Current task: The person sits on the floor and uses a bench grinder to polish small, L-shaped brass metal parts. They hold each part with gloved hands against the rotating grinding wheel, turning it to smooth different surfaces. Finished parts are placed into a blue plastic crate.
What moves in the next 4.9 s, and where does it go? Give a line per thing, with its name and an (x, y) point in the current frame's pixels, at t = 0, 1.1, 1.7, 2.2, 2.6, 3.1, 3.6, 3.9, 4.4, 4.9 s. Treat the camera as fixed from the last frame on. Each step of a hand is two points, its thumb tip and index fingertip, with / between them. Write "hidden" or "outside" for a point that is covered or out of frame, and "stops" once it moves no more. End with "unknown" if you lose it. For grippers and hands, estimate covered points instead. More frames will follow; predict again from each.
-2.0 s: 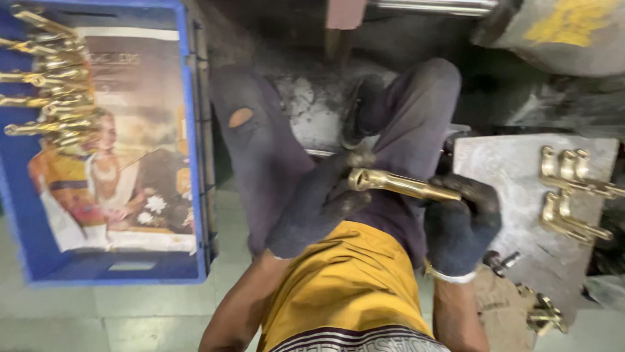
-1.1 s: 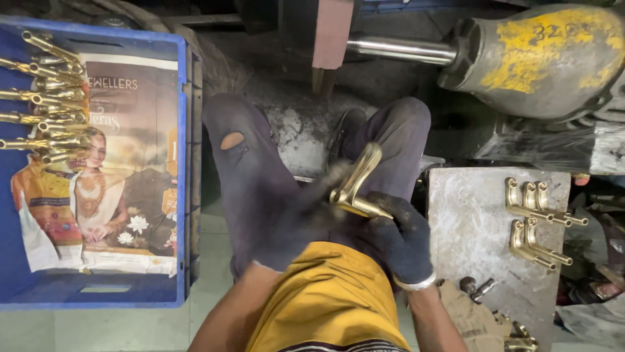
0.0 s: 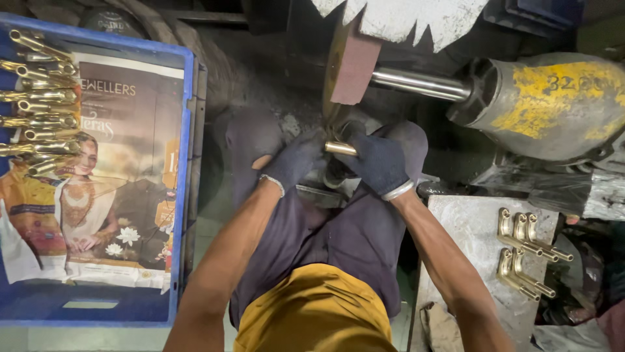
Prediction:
L-shaped brass handle: (339, 147) (349, 205) (396, 236) (424, 219) (422, 227) (439, 235) (441, 238) (440, 237) (427, 234) (414, 226)
left hand: (320, 146)/(328, 140) (332, 199)/(345, 176) (380, 224)/(390, 201) (402, 256)/(407, 239) (419, 261)/(424, 250) (427, 280)/(435, 265) (447, 275)/(446, 271) (442, 272)/(449, 263) (412, 261)/(411, 252) (402, 259)/(408, 244)
right hand: (337, 154)/(355, 149) (364, 236)/(364, 208) (403, 268)/(415, 240) (428, 256)/(451, 230) (419, 263)/(456, 233) (405, 273)/(447, 246) (396, 273)/(442, 249) (396, 277)/(440, 251) (397, 280)/(443, 254) (451, 268)/(465, 243)

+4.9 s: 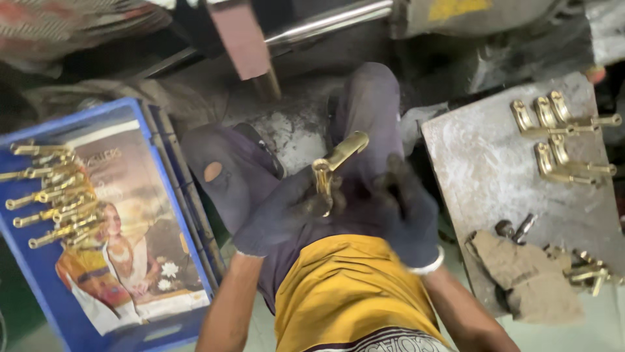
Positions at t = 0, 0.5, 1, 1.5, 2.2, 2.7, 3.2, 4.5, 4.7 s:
L-shaped brass handle: (331, 164) (274, 167) (259, 133) (260, 125) (258, 125) (274, 209) (277, 205) (249, 110) (242, 113)
left hand: (328, 201)/(336, 185) (246, 184)/(246, 172) (233, 137)/(233, 136) (237, 130)/(241, 118) (243, 135)/(244, 126) (235, 211)/(237, 188) (241, 203)/(246, 184) (230, 111)/(223, 90) (222, 112)/(220, 99)
right hand: (375, 190)/(383, 160) (279, 145)/(270, 147) (268, 117)/(263, 116) (271, 112)/(265, 115) (274, 118)/(265, 120) (304, 169)/(297, 158) (319, 177)/(309, 158) (282, 114)/(275, 109) (276, 115)/(269, 104)

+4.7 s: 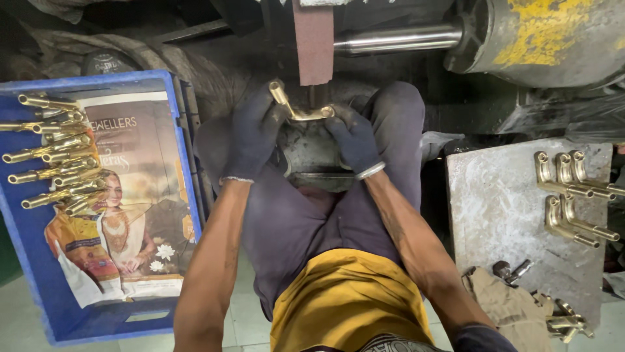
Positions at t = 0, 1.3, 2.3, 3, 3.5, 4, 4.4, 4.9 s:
L-shaped brass handle: (297, 111) (294, 113) (292, 112) (306, 127) (330, 199) (298, 151) (296, 133) (303, 136)
left hand: (282, 109)/(282, 95) (284, 92)/(284, 72) (280, 88)/(285, 81) (293, 111)/(296, 107) (315, 229)/(306, 206) (281, 158)/(273, 148) (279, 134)/(273, 130) (285, 134)/(275, 130)
right hand: (329, 119)/(323, 106) (331, 116)/(328, 109) (325, 115)/(319, 118) (341, 126)/(335, 124) (375, 194)/(368, 172) (330, 151)/(323, 139) (316, 124)/(312, 116) (315, 117)/(311, 122)

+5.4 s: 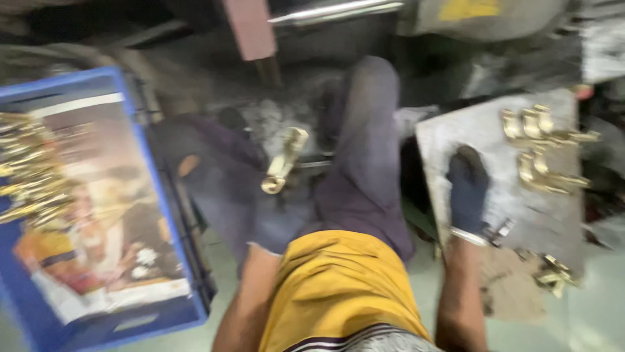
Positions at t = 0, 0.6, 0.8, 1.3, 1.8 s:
L-shaped brass handle: (283, 162) (282, 155) (273, 156) (335, 175) (358, 160)
left hand: (272, 176)/(282, 169) (288, 189)/(295, 183) (270, 178)/(280, 177) (318, 205)/(312, 187) (334, 188)/(343, 175)
right hand: (453, 159)/(454, 149) (480, 220)/(495, 214) (488, 231)/(500, 235) (504, 243)/(516, 246) (347, 203)/(345, 178)

